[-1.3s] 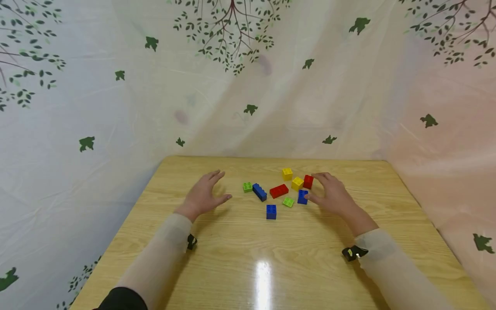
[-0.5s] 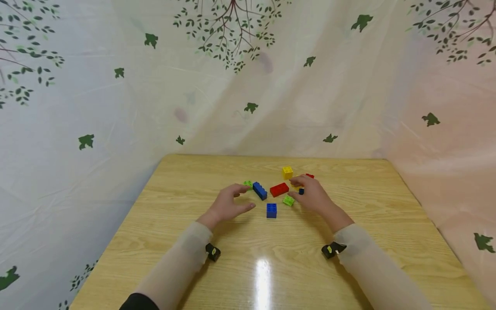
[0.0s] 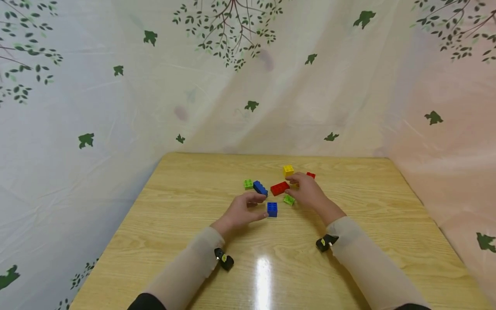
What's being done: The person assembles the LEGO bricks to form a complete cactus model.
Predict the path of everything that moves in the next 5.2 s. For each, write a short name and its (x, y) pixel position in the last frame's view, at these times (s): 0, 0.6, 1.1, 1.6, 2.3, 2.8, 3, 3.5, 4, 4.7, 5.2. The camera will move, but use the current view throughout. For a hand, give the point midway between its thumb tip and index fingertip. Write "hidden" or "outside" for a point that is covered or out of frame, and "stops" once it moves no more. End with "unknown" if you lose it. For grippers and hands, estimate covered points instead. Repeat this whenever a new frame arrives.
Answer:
blue square brick: (272, 209) (273, 209) (273, 210) (273, 211) (273, 214) (274, 215) (274, 215) (274, 217) stops
long red brick: (280, 189) (280, 188) (279, 189) (281, 186) (284, 191) (283, 200) (283, 202) (280, 208) stops
left hand: (268, 205) (273, 208) (274, 209) (275, 211) (275, 215) stops
right hand: (286, 185) (282, 186) (280, 189) (281, 187) (284, 192) (283, 199) (282, 202) (279, 208) (277, 210) stops

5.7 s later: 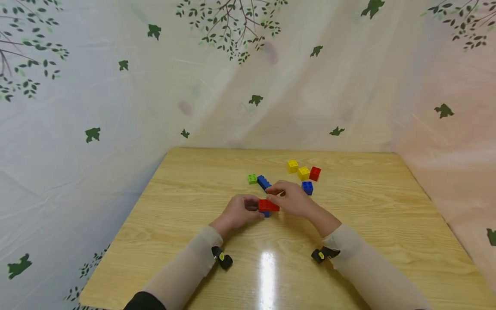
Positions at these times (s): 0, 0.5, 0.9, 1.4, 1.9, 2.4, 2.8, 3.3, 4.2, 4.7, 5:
blue square brick: (266, 214) (255, 214) (255, 215) (255, 215) (255, 215) (255, 214) (258, 215) (265, 216) (273, 218) stops
long red brick: (269, 206) (259, 204) (257, 205) (257, 205) (257, 206) (257, 205) (261, 206) (269, 206) (277, 209) stops
lime green square brick: (253, 179) (253, 179) (253, 179) (252, 178) (252, 179) (256, 177) (259, 178) (266, 182) (272, 194) (275, 200) (275, 202)
long blue brick: (264, 183) (261, 177) (261, 173) (260, 166) (263, 166) stops
left hand: (266, 210) (255, 210) (253, 210) (254, 211) (254, 211) (254, 210) (257, 211) (265, 211) (273, 213) stops
right hand: (268, 195) (256, 186) (256, 181) (254, 177) (253, 179) (258, 177) (261, 180) (267, 182) (274, 195) (276, 201) (276, 202)

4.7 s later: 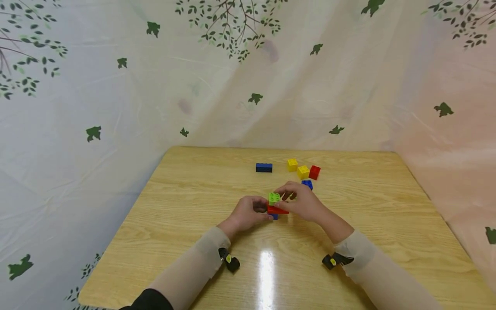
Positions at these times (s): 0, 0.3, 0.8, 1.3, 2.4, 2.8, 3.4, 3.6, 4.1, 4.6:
left hand: (273, 211) (273, 211) (273, 211) (274, 211) (273, 211) (267, 205) (258, 176) (257, 170) (260, 162) (262, 163)
right hand: (276, 200) (275, 201) (274, 202) (274, 203) (274, 207) stops

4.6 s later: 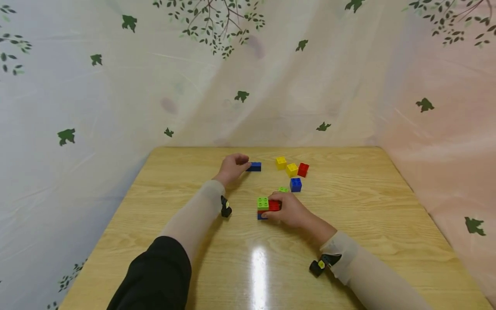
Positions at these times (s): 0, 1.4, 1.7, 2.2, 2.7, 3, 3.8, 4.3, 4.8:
long blue brick: (253, 166) (252, 171) (253, 171) (253, 170) (253, 170) (252, 171) (249, 177) (251, 181) (253, 185)
left hand: (251, 162) (255, 172) (256, 171) (257, 170) (258, 169) (256, 170) (255, 176) (256, 181) (259, 186)

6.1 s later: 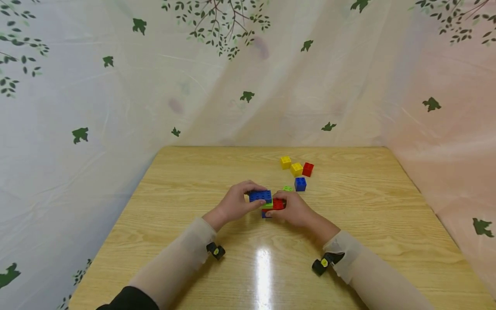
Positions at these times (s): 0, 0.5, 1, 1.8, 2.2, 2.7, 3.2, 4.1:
blue square brick: (265, 215) (265, 215) (265, 215) (265, 215) (265, 215) (265, 215) (268, 215) (294, 215)
long red brick: (276, 205) (276, 205) (276, 205) (276, 205) (276, 205) (277, 205) (279, 206) (306, 207)
lime green square brick: (267, 206) (268, 206) (268, 207) (268, 207) (268, 207) (269, 206) (271, 207) (298, 207)
long blue brick: (260, 197) (261, 198) (262, 199) (261, 198) (261, 198) (262, 199) (265, 199) (293, 199)
left hand: (268, 196) (268, 199) (269, 199) (269, 200) (269, 199) (269, 199) (271, 195) (277, 168)
right hand: (268, 208) (267, 208) (268, 208) (268, 208) (268, 207) (268, 208) (271, 208) (297, 208)

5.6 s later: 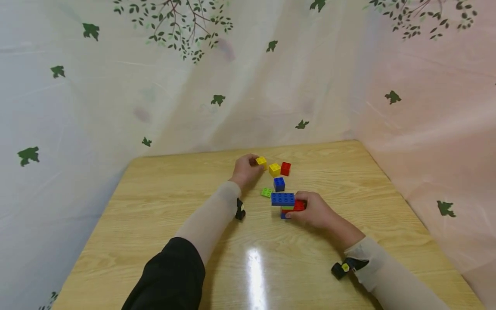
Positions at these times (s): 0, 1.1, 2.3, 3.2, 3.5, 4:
blue square brick: (284, 216) (264, 218) (253, 222) stops
long red brick: (297, 207) (276, 207) (263, 210) stops
lime green square brick: (288, 208) (267, 209) (255, 213) stops
long blue brick: (283, 199) (261, 202) (249, 205) stops
yellow square brick: (261, 163) (230, 176) (231, 201) stops
left hand: (263, 163) (235, 175) (237, 199) (240, 201) (240, 202) (240, 207)
right hand: (287, 209) (266, 211) (255, 216) stops

